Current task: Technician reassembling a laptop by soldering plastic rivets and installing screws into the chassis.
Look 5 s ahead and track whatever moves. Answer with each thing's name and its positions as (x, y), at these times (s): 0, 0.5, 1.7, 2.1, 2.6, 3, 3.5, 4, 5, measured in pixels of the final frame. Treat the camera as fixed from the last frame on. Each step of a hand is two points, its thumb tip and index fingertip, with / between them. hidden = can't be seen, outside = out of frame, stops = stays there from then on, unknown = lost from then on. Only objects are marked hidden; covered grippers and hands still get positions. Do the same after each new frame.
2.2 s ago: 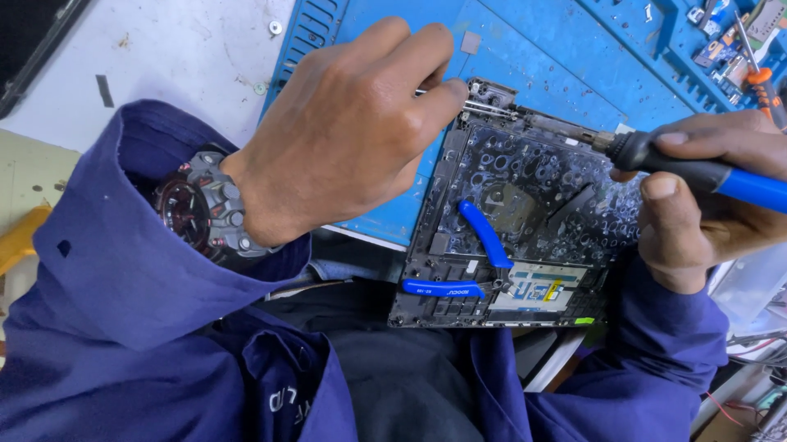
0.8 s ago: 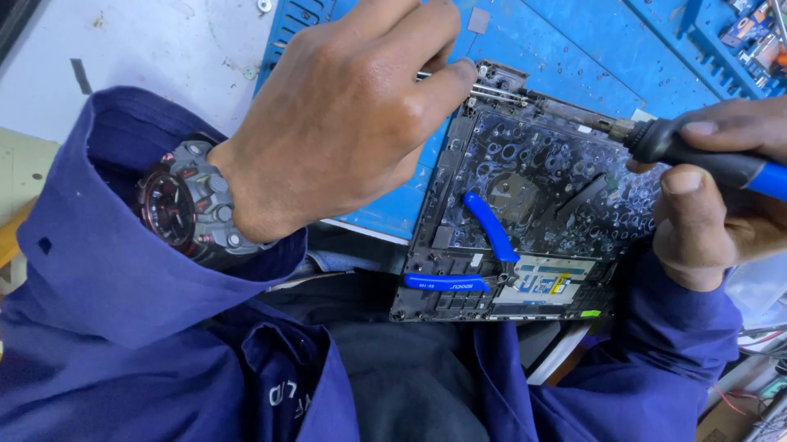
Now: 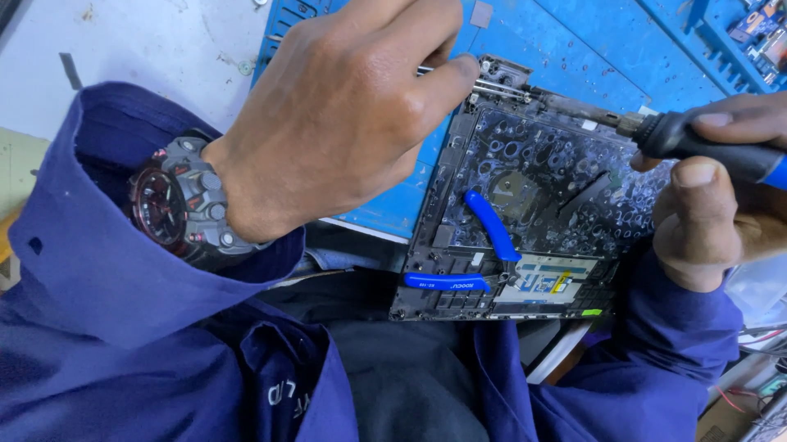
left hand: (421, 59)/(431, 76) (424, 54)/(422, 80) (450, 51)/(437, 69) (445, 48)/(423, 80) (446, 50)/(421, 83) (444, 45)/(415, 86) (432, 63)/(423, 85) (440, 78)/(443, 77) (443, 78)/(439, 76)
right hand: (695, 162)/(706, 126) (696, 159)/(702, 125) (702, 163)/(705, 129) (699, 164)/(703, 127) (694, 166)/(700, 130) (696, 162)/(702, 127) (675, 154)/(700, 124) stops

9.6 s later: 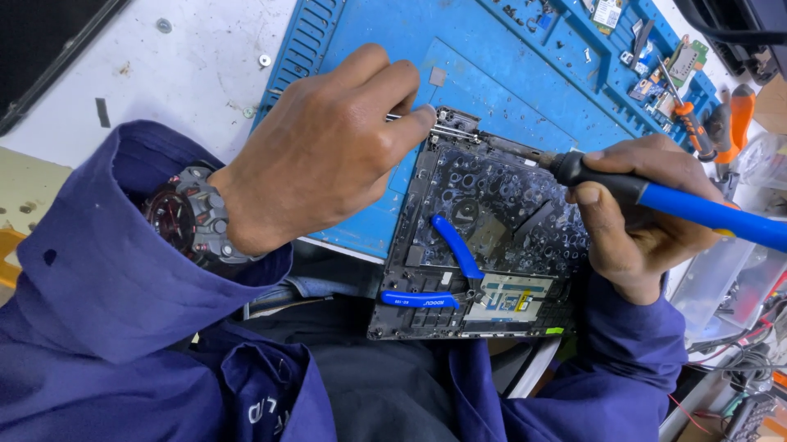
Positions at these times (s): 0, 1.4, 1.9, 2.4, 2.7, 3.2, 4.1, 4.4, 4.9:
blue and black soldering iron: (637, 192) (637, 190) (636, 194) (636, 193) (636, 194) (636, 195) (656, 201) (698, 202) (708, 206)
metal tweezers: (390, 117) (390, 117) (391, 117) (391, 118) (393, 119) (398, 123) (398, 122) (386, 110) (401, 71)
left hand: (409, 116)/(404, 122) (413, 120)/(415, 113) (402, 116)/(408, 120) (401, 116)/(420, 110) (405, 118)/(423, 109) (410, 128)/(431, 110) (401, 117)/(406, 120) (418, 100)/(405, 111) (416, 93)/(442, 72)
right hand: (588, 185)/(608, 167) (587, 181)/(603, 163) (585, 184)/(602, 165) (586, 182)/(601, 162) (585, 182)/(601, 163) (584, 180)/(603, 164) (607, 190)/(631, 172) (649, 190)/(667, 166) (653, 201)/(677, 175)

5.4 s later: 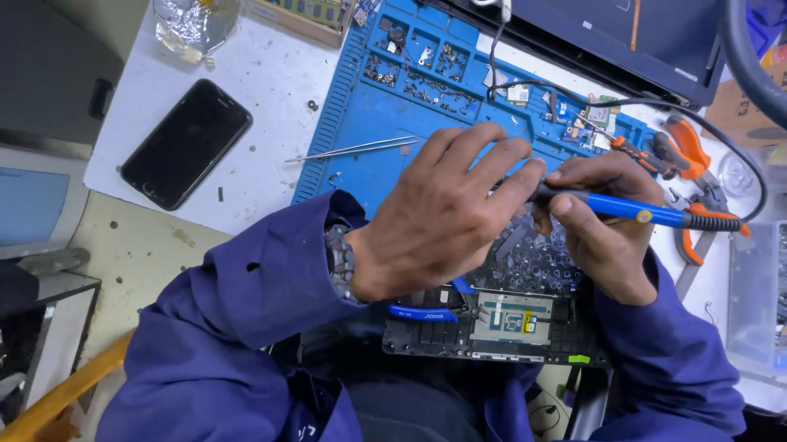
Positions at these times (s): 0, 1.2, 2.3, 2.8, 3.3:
blue and black soldering iron: (580, 200) (554, 216) (581, 202) (575, 204) (570, 207)
left hand: (501, 192)/(533, 165) (544, 205)/(547, 192) (494, 170)/(545, 149) (469, 170)/(526, 166) (474, 163)/(525, 166)
right hand: (556, 201)/(558, 185) (541, 232)/(571, 217) (579, 208)/(578, 191) (568, 211)/(563, 194) (562, 213)/(559, 196)

